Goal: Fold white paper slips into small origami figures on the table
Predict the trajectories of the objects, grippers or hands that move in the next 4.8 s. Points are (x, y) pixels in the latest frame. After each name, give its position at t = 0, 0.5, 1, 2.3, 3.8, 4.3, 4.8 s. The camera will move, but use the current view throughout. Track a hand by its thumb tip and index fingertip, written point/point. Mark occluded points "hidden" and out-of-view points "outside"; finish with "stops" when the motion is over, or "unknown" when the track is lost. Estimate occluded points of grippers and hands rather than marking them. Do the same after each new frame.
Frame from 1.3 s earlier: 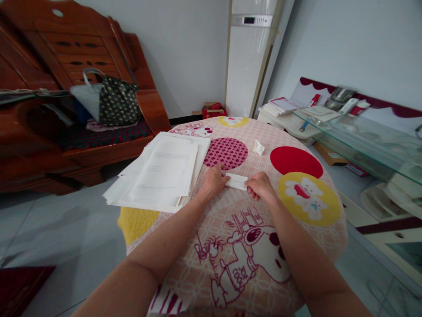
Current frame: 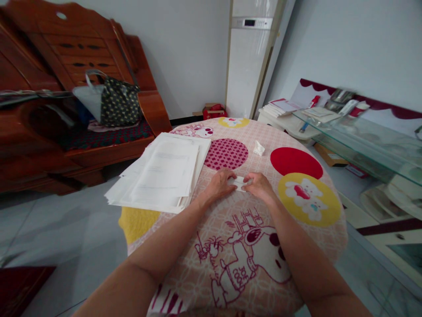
left hand: (233, 186)/(235, 178) (232, 187)/(235, 179) (231, 187)/(236, 178) (229, 185)/(240, 176) (221, 190)/(230, 196) (221, 193)/(231, 196) (231, 186)/(230, 189)
right hand: (243, 188)/(243, 183) (242, 190)/(243, 182) (248, 192)/(243, 184) (246, 183)/(243, 183) (250, 186)/(247, 170) (242, 197)/(240, 197) (243, 198)/(241, 197)

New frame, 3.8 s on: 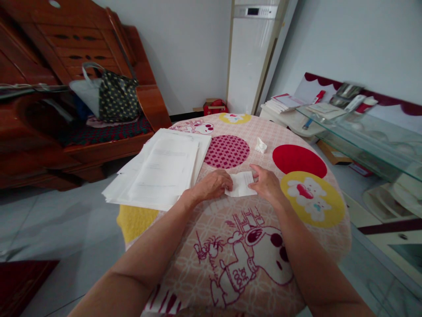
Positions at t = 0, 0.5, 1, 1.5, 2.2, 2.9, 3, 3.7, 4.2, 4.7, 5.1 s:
left hand: (221, 189)/(230, 194) (221, 191)/(231, 194) (231, 185)/(231, 188) (234, 182)/(233, 183) (234, 182)/(232, 183) (234, 182)/(232, 183) (234, 182)/(232, 183) (234, 182)/(232, 183) (233, 182)/(232, 183) (236, 182)/(232, 182) (235, 186)/(235, 178)
right hand: (251, 185)/(248, 167) (243, 195)/(240, 195) (244, 197)/(242, 196) (244, 197)/(242, 196) (243, 197)/(241, 196) (243, 196)/(240, 195) (243, 195)/(240, 194) (238, 194)/(237, 191) (239, 194)/(240, 194) (238, 192)/(237, 189) (238, 193)/(235, 188)

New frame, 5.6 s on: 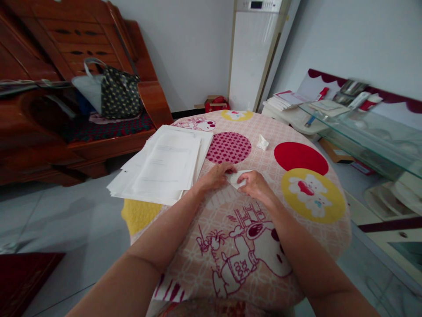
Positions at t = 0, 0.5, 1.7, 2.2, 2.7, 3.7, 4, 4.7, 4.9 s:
left hand: (223, 180)/(235, 174) (233, 183)/(236, 183) (231, 187)/(240, 189) (232, 192)/(240, 192) (231, 195)/(238, 196) (231, 199)/(241, 194) stops
right hand: (239, 190)/(237, 184) (244, 186)/(240, 182) (250, 191)/(248, 191) (252, 190)/(249, 193) (246, 178)/(247, 182) (243, 178)/(243, 181) stops

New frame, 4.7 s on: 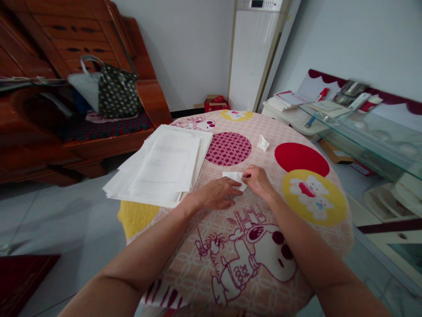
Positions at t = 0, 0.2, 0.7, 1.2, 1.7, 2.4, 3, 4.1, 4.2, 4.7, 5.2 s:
folded white paper slip: (237, 179) (238, 178) (239, 179) (241, 179) (242, 179) (242, 178) (242, 179) (247, 182) (247, 182) (245, 176) (240, 183)
left hand: (231, 203)/(241, 195) (231, 203)/(242, 195) (231, 203)/(242, 196) (231, 203)/(242, 195) (232, 203)/(242, 195) (239, 204)/(246, 192) (238, 196)/(241, 190) (239, 190)/(240, 186) (238, 188)/(240, 185) (242, 188)/(243, 181) (234, 189)/(241, 183)
right hand: (244, 178)/(243, 182) (244, 178)/(243, 182) (244, 184)/(240, 176) (249, 183)/(244, 173) (257, 171)/(251, 168) (248, 182)/(242, 171) (247, 180)/(244, 173) (246, 178)/(246, 180) (246, 181)/(246, 182) (241, 179)/(240, 179) (246, 177)/(247, 173)

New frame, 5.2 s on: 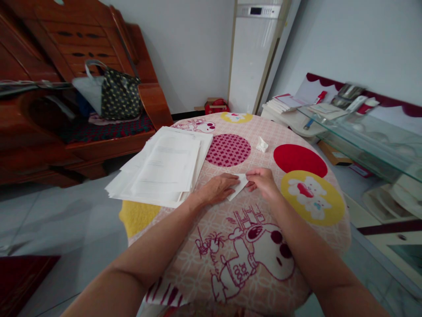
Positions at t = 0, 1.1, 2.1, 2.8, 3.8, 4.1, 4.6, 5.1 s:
left hand: (233, 190)/(240, 184) (237, 195)/(237, 186) (238, 195)/(235, 187) (225, 191)/(233, 195) (222, 186)/(221, 190) (222, 185)/(219, 188) (222, 185)/(226, 182) (228, 190)/(240, 191)
right hand: (245, 178)/(246, 174) (249, 191)/(241, 183) (247, 188)/(243, 183) (253, 192)/(250, 197) (248, 187)/(252, 192) (248, 186)/(252, 191) (248, 186)/(251, 190) (249, 180)/(245, 181)

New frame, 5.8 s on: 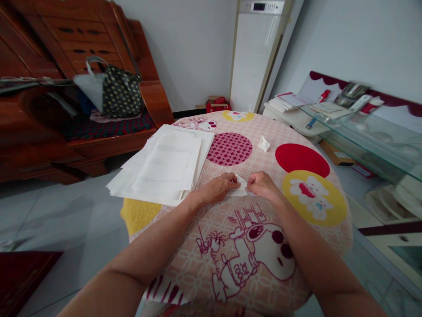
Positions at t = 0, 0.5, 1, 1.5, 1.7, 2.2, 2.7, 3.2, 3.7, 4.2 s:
folded white paper slip: (241, 187) (239, 187) (239, 187) (236, 186) (235, 186) (237, 184) (242, 171) (246, 163) (238, 177) (238, 181)
left hand: (227, 188)/(240, 190) (227, 187)/(241, 189) (234, 187)/(240, 183) (219, 187)/(236, 180) (221, 184)/(235, 178) (235, 181)/(231, 182) (239, 171)/(234, 169) (234, 174)/(235, 156) (231, 186)/(235, 187) (228, 187)/(229, 187)
right hand: (249, 189)/(248, 190) (243, 187)/(243, 188) (243, 188)/(241, 188) (243, 188)/(243, 189) (243, 188)/(244, 189) (245, 182)/(248, 183) (237, 177)/(237, 174) (254, 169)/(253, 177) (241, 189)/(243, 193) (247, 188)/(248, 192)

